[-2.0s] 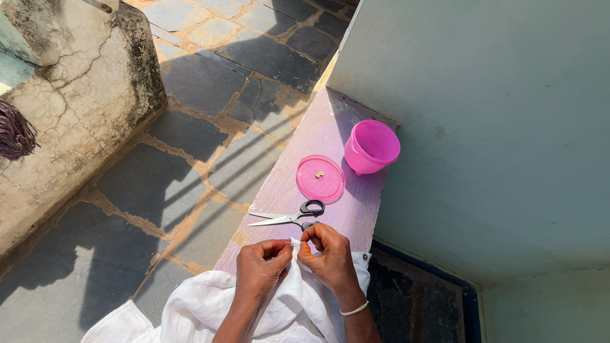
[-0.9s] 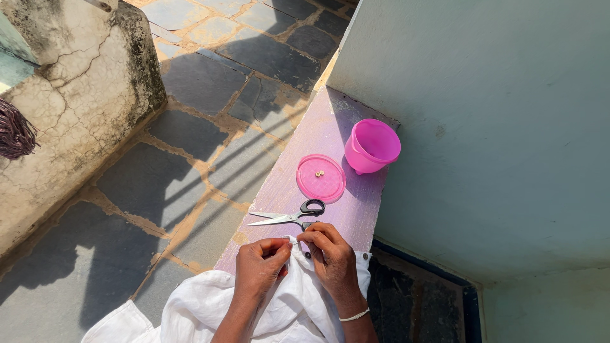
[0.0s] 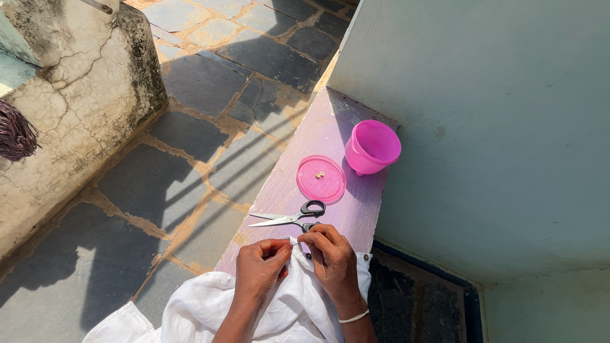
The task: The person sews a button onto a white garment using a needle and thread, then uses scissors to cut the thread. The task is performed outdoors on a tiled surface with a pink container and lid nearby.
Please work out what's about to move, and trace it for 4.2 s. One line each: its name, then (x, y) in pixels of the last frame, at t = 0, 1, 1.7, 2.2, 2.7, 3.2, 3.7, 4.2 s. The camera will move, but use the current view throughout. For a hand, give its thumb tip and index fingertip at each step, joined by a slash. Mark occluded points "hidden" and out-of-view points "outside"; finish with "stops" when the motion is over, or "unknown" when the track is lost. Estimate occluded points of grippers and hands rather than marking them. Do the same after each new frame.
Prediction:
right hand: (306, 244)/(302, 238) (306, 244)/(302, 238) (302, 245)/(299, 239) (296, 249)/(293, 238) (289, 250)/(288, 239) (285, 246)/(289, 239) (289, 240)/(292, 234) (292, 229)/(291, 230)

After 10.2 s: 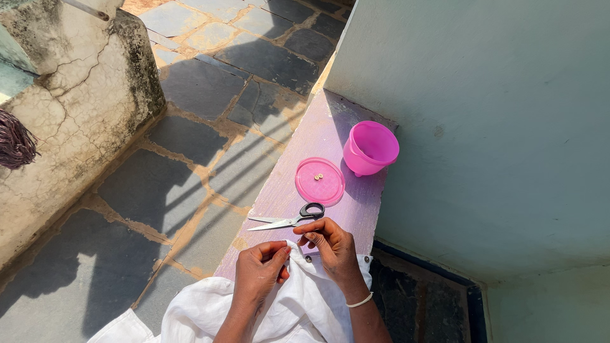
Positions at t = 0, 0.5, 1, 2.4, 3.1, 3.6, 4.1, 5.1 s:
sewing needle with thread: (298, 235) (302, 227) (295, 240) (293, 242) (292, 242) (293, 243) (292, 243) (313, 228)
right hand: (308, 232)/(301, 232) (309, 233)/(306, 225) (309, 240)/(301, 239) (305, 240)/(298, 242) (304, 240)/(297, 241) (304, 241)/(299, 240) (304, 246)/(298, 241) (325, 224)/(318, 225)

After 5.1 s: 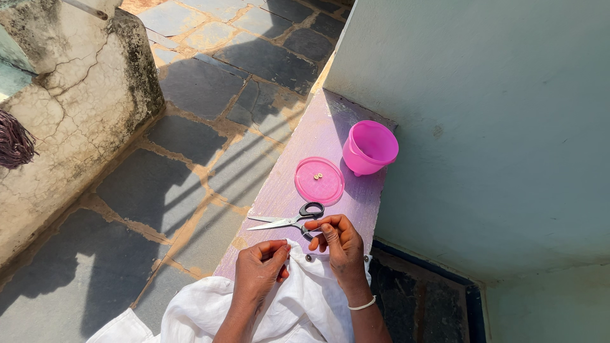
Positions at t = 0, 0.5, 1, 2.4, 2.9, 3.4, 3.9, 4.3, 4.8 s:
sewing needle with thread: (313, 228) (315, 226) (317, 221) (312, 242) (290, 246) (289, 250) hidden hidden hidden
left hand: (288, 248)/(289, 247) (290, 248)/(290, 249) (288, 246)/(292, 244) (289, 239)/(291, 251) (286, 239)/(286, 243) (288, 240)/(289, 242) (284, 238)/(284, 242) (284, 235)/(281, 220) (288, 244)/(286, 243)
right hand: (325, 224)/(318, 225) (321, 225)/(316, 227) (325, 223)/(317, 217) (321, 240)/(313, 246) (292, 249)/(293, 243) (289, 248)/(298, 245) (286, 259)/(296, 244) (300, 245)/(302, 243) (301, 244)/(304, 235)

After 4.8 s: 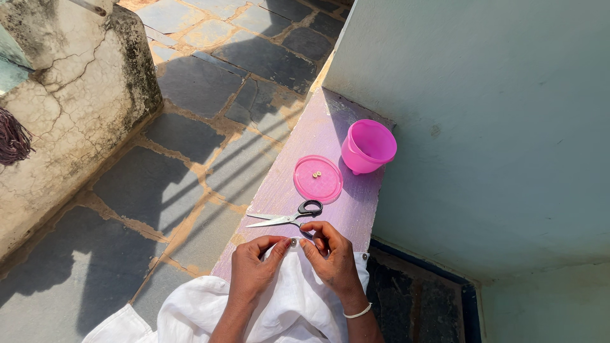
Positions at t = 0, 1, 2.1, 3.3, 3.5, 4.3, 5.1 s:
sewing needle with thread: hidden hidden hidden hidden hidden (302, 241) (315, 233)
right hand: (301, 243)/(304, 234) (295, 256)/(297, 241) (290, 252)/(291, 233) (294, 252)/(297, 248) (297, 257)/(296, 247) (303, 248)/(306, 245) (316, 238)/(319, 233)

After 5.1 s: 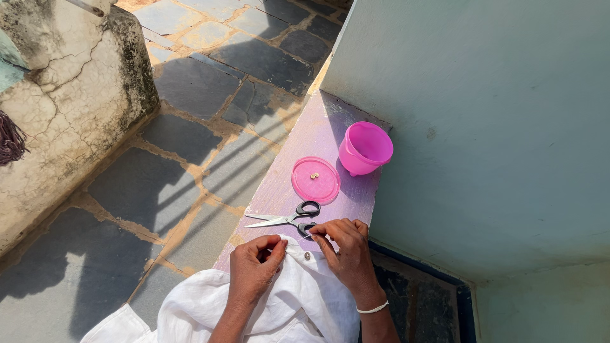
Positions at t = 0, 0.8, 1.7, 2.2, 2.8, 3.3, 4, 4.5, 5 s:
sewing needle with thread: (310, 233) (288, 237) (279, 230) (285, 251) (284, 252) (284, 254) (278, 245) (288, 250) (279, 247)
left hand: (285, 245)/(284, 241) (294, 249)/(293, 227) (277, 233)/(279, 230) (284, 258)/(282, 251) (274, 254)/(286, 239) (282, 262)/(277, 254) (279, 251)/(283, 240) (282, 254)/(285, 246) (276, 246)/(278, 246)
right hand: (311, 238)/(314, 234) (290, 242)/(293, 236) (296, 259)/(293, 255) (297, 258)/(296, 254) (298, 258)/(297, 255) (299, 257)/(298, 255) (295, 260)/(296, 251) (295, 259)/(296, 251) (287, 269)/(294, 264)

